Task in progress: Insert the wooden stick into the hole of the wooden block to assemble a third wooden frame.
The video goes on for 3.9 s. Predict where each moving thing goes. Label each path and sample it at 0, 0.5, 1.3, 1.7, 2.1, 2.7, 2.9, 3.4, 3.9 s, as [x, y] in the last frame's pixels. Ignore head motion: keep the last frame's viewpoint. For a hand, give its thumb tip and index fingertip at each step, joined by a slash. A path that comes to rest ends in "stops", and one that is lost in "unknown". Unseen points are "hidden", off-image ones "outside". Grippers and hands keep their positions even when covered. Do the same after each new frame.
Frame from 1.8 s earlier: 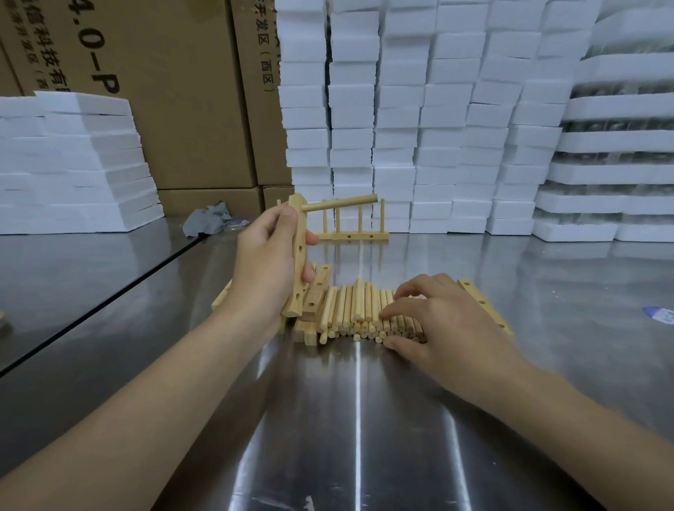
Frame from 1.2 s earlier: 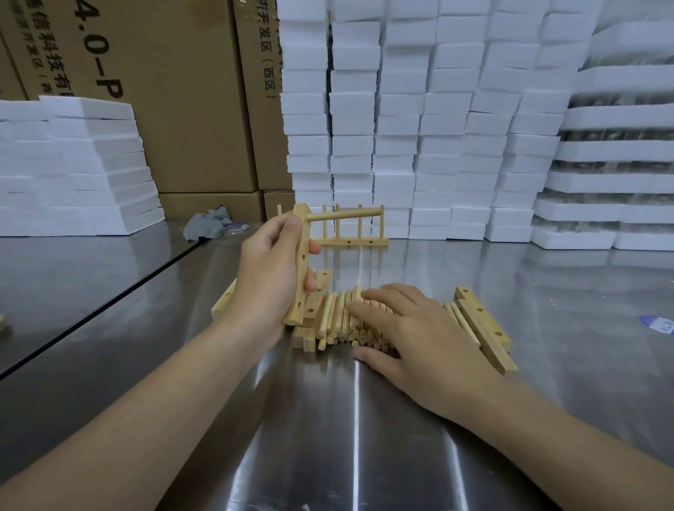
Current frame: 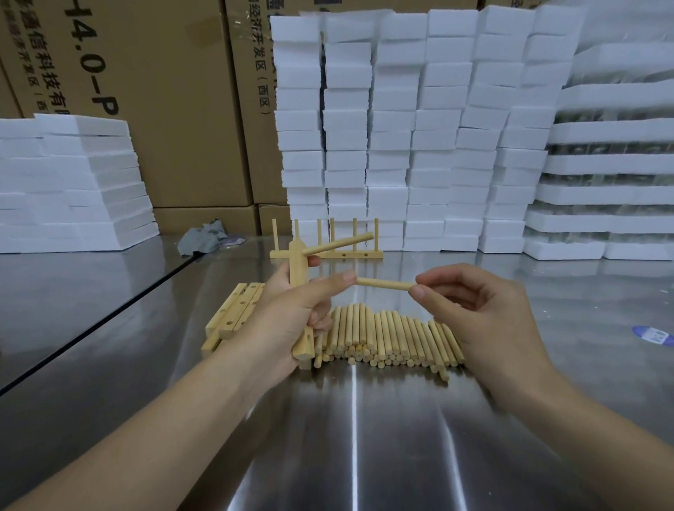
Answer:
wooden block with holes and a fitted stick: [300, 297] [295, 294] [329, 309] [352, 324] [356, 327] stops
round wooden stick: [388, 284] [385, 282] [399, 315] [400, 334] [404, 345] stops
left hand: [353, 276]/[326, 261] [347, 276]/[320, 258] [347, 252]/[365, 270] [369, 257]/[397, 284] [373, 265]/[401, 292] [374, 264]/[401, 295] [374, 265]/[402, 295] [377, 268]/[399, 297] [376, 269]/[398, 299]
right hand: [414, 288]/[418, 280] [416, 293]/[418, 280] [407, 317]/[389, 332] [381, 319]/[370, 355] [381, 326]/[367, 360] [383, 316]/[374, 363] [381, 330]/[377, 362] [383, 321]/[372, 362] [382, 330]/[396, 367]

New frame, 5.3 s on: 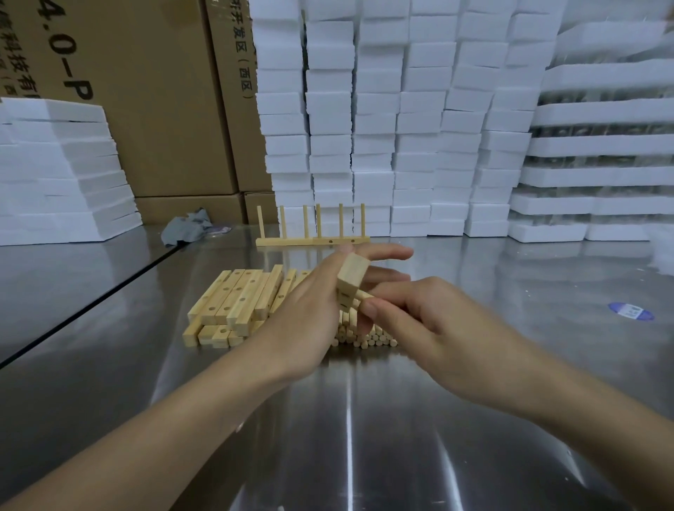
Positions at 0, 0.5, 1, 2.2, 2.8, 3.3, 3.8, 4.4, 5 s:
wooden block with holes and a fitted stick: [349, 284] [353, 264] [311, 252] [323, 256] [349, 260] [351, 279] [345, 278] [350, 289] [360, 283]
round wooden stick: [388, 311] [392, 303] [367, 255] [375, 247] [391, 239] [344, 269] [348, 288] [359, 297] [359, 296]
left hand: [347, 239]/[400, 257] [346, 222]/[396, 250] [317, 212]/[335, 251] [318, 218]/[344, 247] [349, 277]/[348, 252] [362, 288]/[376, 259] [368, 303]/[370, 242] [364, 288]/[389, 265] [370, 308]/[380, 260]
right hand: [368, 300]/[370, 341] [359, 277]/[367, 325] [349, 302]/[350, 326] [358, 294]/[371, 297] [425, 251]/[423, 246] [396, 262]/[397, 254] [416, 243]/[376, 245] [409, 255]/[379, 246] [411, 266]/[393, 243]

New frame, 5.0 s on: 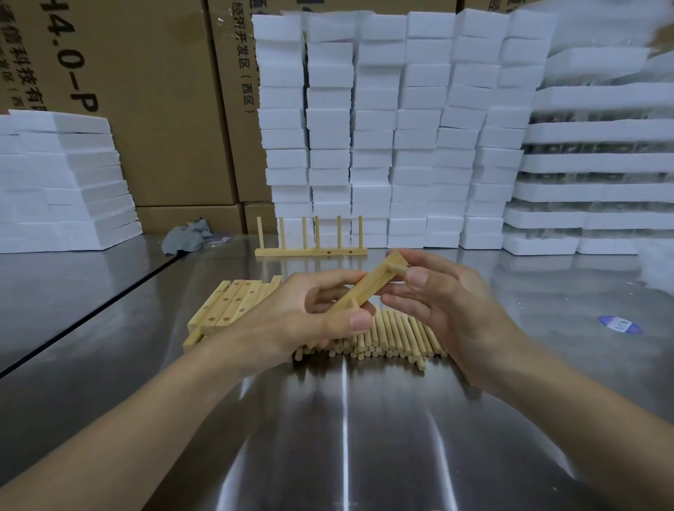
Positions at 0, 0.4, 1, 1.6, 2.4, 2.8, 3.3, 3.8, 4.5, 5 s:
wooden block with holes and a fitted stick: [357, 296] [357, 298] [349, 297] [352, 297] [291, 249] [288, 249] [314, 257] [309, 283] [295, 280] [299, 285]
round wooden stick: [356, 309] [357, 309] [350, 294] [354, 300] [307, 211] [306, 213] [332, 214] [334, 241] [318, 252] [325, 258]
round wooden stick: hidden hidden hidden hidden hidden [350, 327] [386, 276] [386, 269] [381, 264] [379, 294]
left hand: [366, 321]/[377, 274] [367, 317]/[382, 274] [363, 285]/[380, 270] [351, 260]/[380, 271] [292, 239]/[289, 237] [289, 236]/[289, 239] [306, 240]/[318, 236] [319, 263]/[320, 253] [347, 268]/[313, 246] [348, 274]/[318, 251]
right hand: [406, 281]/[390, 257] [405, 281]/[384, 262] [435, 233]/[396, 245] [407, 253]/[393, 241] [346, 349]/[344, 309] [353, 322]/[349, 313] [423, 259]/[410, 256] [426, 253]/[419, 252] [421, 258]/[414, 249] [378, 296]/[374, 291]

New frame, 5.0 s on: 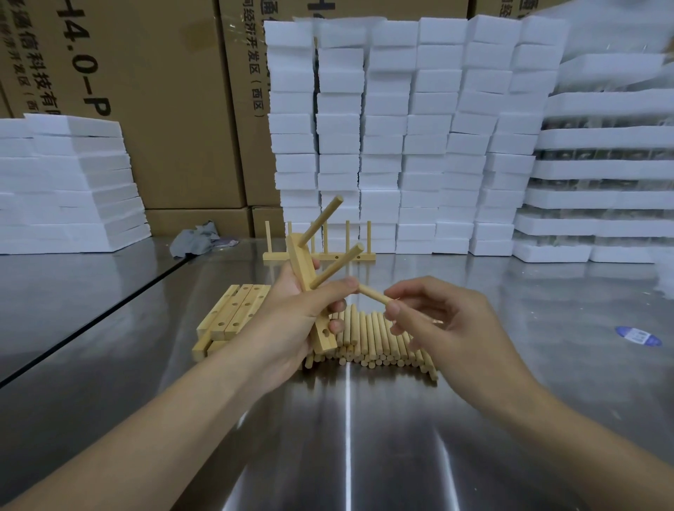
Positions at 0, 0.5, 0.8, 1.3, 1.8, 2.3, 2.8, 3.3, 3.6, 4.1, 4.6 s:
wooden block with holes and a fitted stick: [310, 292] [305, 288] [293, 285] [291, 287] [303, 298] [303, 296] [306, 294] [307, 291] [323, 299] [325, 295] [332, 299]
round wooden stick: [337, 264] [330, 272] [318, 267] [319, 266] [343, 272] [342, 275] [355, 284] [353, 283] [371, 298] [376, 295] [383, 303]
round wooden stick: [392, 302] [393, 295] [378, 282] [376, 282] [378, 296] [353, 333] [347, 330] [348, 334] [364, 355] [370, 354] [373, 361]
left hand: [360, 281]/[329, 257] [357, 282]/[326, 261] [338, 278]/[320, 259] [337, 279]/[317, 264] [348, 308]/[332, 276] [300, 256]/[317, 275] [320, 250]/[335, 271] [308, 248]/[329, 271] [328, 254]/[345, 275] [330, 250]/[349, 272] [337, 257]/[357, 278]
right hand: [391, 304]/[388, 299] [395, 299]/[396, 293] [412, 289]/[401, 282] [407, 292]/[411, 277] [402, 298]/[395, 293] [372, 332]/[362, 330] [371, 325]/[359, 317] [373, 327]/[367, 345] [346, 352]/[329, 354] [346, 354]/[350, 374] [351, 352]/[353, 384]

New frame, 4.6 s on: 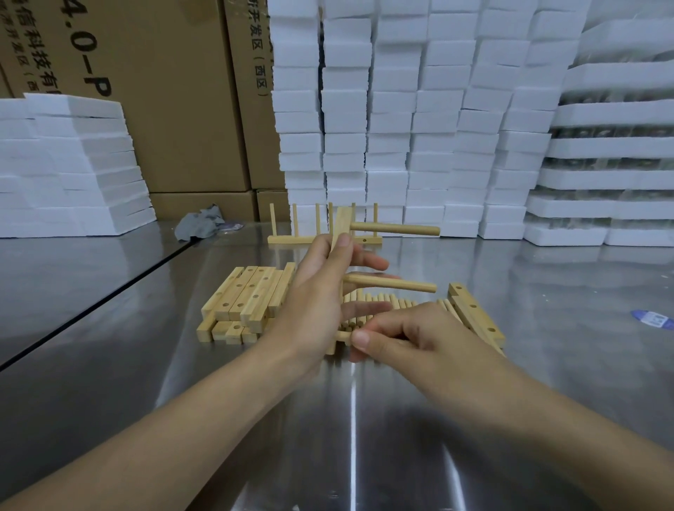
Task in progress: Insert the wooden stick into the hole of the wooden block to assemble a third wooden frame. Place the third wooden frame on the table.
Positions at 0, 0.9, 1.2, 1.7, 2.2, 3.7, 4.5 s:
wooden block with holes and a fitted stick: [338, 278] [337, 273] [331, 279] [333, 277] [360, 241] hidden hidden
round wooden stick: [391, 282] [390, 267] [384, 277] [385, 276] [371, 194] hidden hidden
round wooden stick: [380, 340] [393, 323] [376, 336] [380, 335] [417, 205] hidden hidden
left hand: [343, 234]/[363, 257] [337, 226]/[355, 248] [334, 229]/[350, 254] [336, 227]/[353, 254] [339, 228]/[325, 222] unknown
right hand: [357, 330]/[359, 363] [368, 321]/[372, 331] [357, 330]/[368, 358] [355, 338]/[357, 359] [429, 242]/[434, 226] unknown

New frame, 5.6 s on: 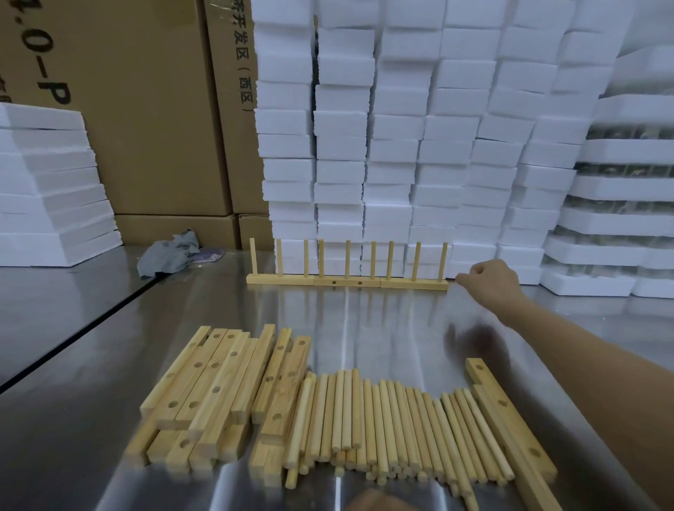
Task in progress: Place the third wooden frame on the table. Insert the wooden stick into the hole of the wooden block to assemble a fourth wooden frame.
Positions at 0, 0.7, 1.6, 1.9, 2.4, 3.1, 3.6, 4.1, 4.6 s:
wooden block with three holes: [254, 372] [254, 372] [248, 379] [345, 338] [411, 406] outside stops
round wooden stick: hidden hidden hidden hidden hidden [363, 451] [358, 433] [388, 405] [394, 391]

